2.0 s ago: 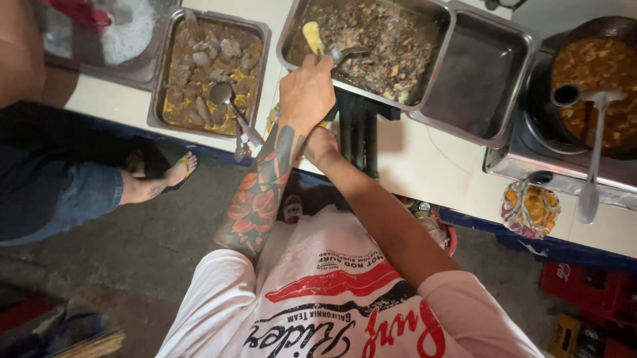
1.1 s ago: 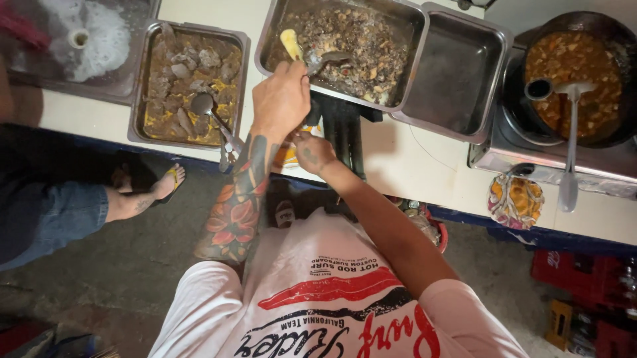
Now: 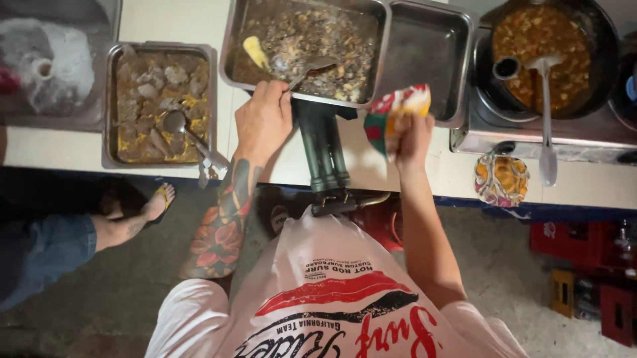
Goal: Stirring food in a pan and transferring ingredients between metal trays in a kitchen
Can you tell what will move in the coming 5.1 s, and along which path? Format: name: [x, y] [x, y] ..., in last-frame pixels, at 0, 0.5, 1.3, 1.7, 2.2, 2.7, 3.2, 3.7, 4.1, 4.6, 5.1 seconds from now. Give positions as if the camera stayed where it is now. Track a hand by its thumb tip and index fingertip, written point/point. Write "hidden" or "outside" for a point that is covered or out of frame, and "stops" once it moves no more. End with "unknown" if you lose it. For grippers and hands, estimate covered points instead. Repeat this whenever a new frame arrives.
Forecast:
metal stirring spoon: [307, 70] [274, 71] [272, 70] [285, 68] [334, 79] [299, 76] [274, 74] [316, 74] [324, 74] [271, 64] [236, 63]
orange and teal pot holder: [395, 116] [389, 83] [380, 92] [379, 123] [362, 115] [364, 119] [358, 120] [346, 113] [347, 112] [347, 111] [353, 115]
steel tray of minced meat: [306, 47] [306, 47] [306, 47] [306, 47] [306, 47] [302, 49] [303, 49] [289, 39] [290, 39] [291, 40] [296, 44]
left hand: [286, 97]/[285, 90] [256, 102]/[255, 97] [259, 101]/[256, 96] [271, 97]/[268, 90] [311, 101]/[316, 95] [280, 103]/[281, 93] [260, 102]/[259, 94] [298, 99]/[302, 93] [298, 93]/[306, 86] [262, 94]/[259, 92] [236, 94]/[230, 84]
right hand: [407, 109]/[413, 112] [387, 67]/[393, 74] [382, 93]/[382, 73] [398, 100]/[392, 116] [378, 95]/[370, 110] [365, 104]/[377, 109] [361, 100]/[362, 103] [351, 91]/[357, 95] [351, 90]/[356, 94] [355, 90]/[361, 93] [356, 92]/[360, 96]

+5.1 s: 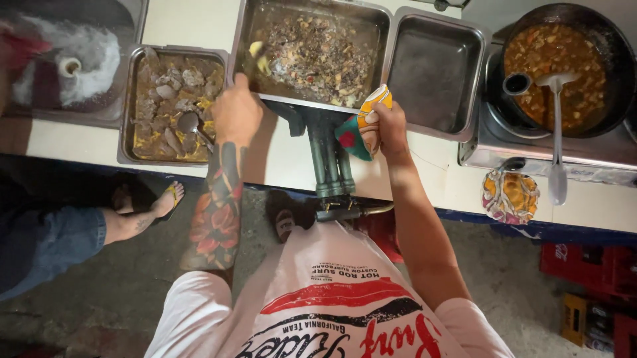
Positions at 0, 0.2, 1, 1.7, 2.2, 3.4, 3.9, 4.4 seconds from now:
metal stirring spoon: [253, 68] [253, 57] [274, 61] [308, 37] [313, 46] [278, 66] [252, 74] [248, 79]
left hand: [251, 97]/[246, 88] [245, 97]/[242, 87] [265, 99]/[261, 92] [294, 63]/[303, 42] [300, 64]/[304, 44] [256, 93]/[255, 90] [235, 94]/[233, 88] [243, 93]/[237, 93]

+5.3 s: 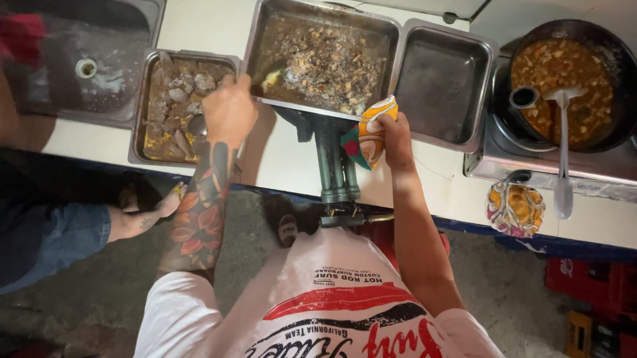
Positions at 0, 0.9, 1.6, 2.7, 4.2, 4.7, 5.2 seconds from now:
metal stirring spoon: [261, 76] [267, 21] [316, 34] [364, 71] [356, 103] [353, 103] [337, 83]
left hand: [245, 96]/[246, 89] [254, 50]/[251, 38] [314, 48]/[311, 34] [347, 79]/[352, 78] [340, 115]/[344, 112] [330, 116]/[335, 110] [317, 100]/[320, 97]

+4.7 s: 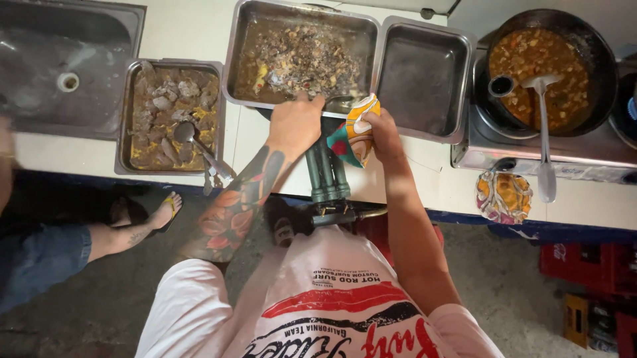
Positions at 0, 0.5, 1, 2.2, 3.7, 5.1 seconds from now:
metal stirring spoon: [336, 99] [319, 80] [312, 66] [297, 66] [274, 53] [265, 66]
left hand: [314, 113]/[319, 107] [300, 99]/[304, 96] [295, 75]/[296, 74] [271, 89]/[280, 82] [260, 84]/[253, 72] [249, 82]/[242, 78]

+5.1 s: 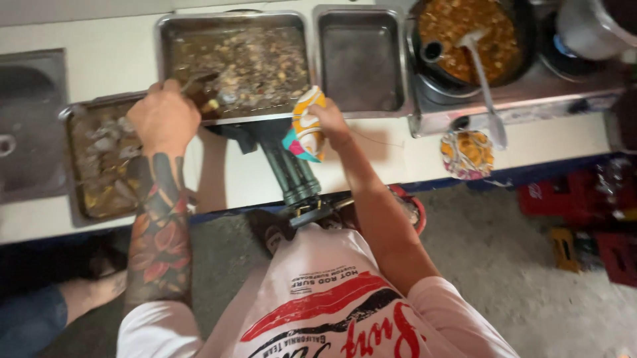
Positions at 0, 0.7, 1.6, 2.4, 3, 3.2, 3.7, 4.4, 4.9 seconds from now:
metal stirring spoon: [197, 83] [274, 69] [274, 97] [257, 79] [263, 101] [273, 102] [266, 104] [246, 99] [237, 95]
left hand: [185, 102]/[177, 100] [260, 93]/[259, 87] [264, 118]/[262, 113] [247, 103]/[246, 96] [241, 111]/[243, 107] [238, 103]/[250, 105] [248, 118]/[251, 120] [224, 112]/[226, 120] [213, 107]/[214, 115]
right hand: [297, 107]/[304, 107] [317, 112]/[318, 113] [307, 107]/[311, 111] [303, 106]/[308, 110] [303, 105]/[308, 106] [311, 109]/[307, 111] [300, 106]/[305, 107] stops

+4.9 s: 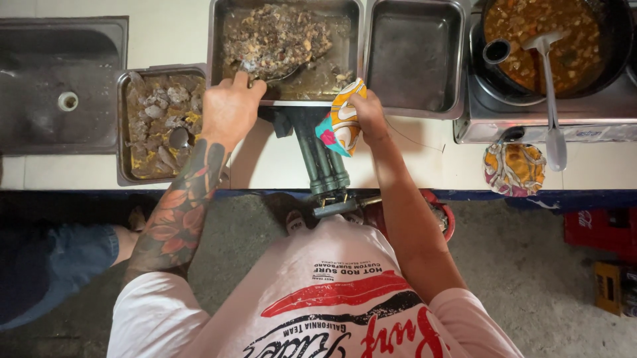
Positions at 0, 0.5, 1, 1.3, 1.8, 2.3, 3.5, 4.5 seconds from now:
metal stirring spoon: [279, 78] [275, 84] [277, 78] [289, 74] [317, 78] [292, 41] [282, 28] [283, 23]
left hand: [254, 87]/[253, 95] [258, 97]/[258, 102] [261, 99]/[259, 98] [270, 104]/[272, 100] [301, 95]/[307, 87] [279, 79]/[282, 71] [263, 54]/[266, 43] [266, 47]/[269, 43]
right hand: [341, 97]/[346, 96] [340, 98]/[345, 97] [344, 98]/[349, 98] [342, 99]/[345, 100] [349, 93]/[343, 101] [342, 102]/[345, 102] [353, 94]/[353, 101] [351, 95]/[352, 101]

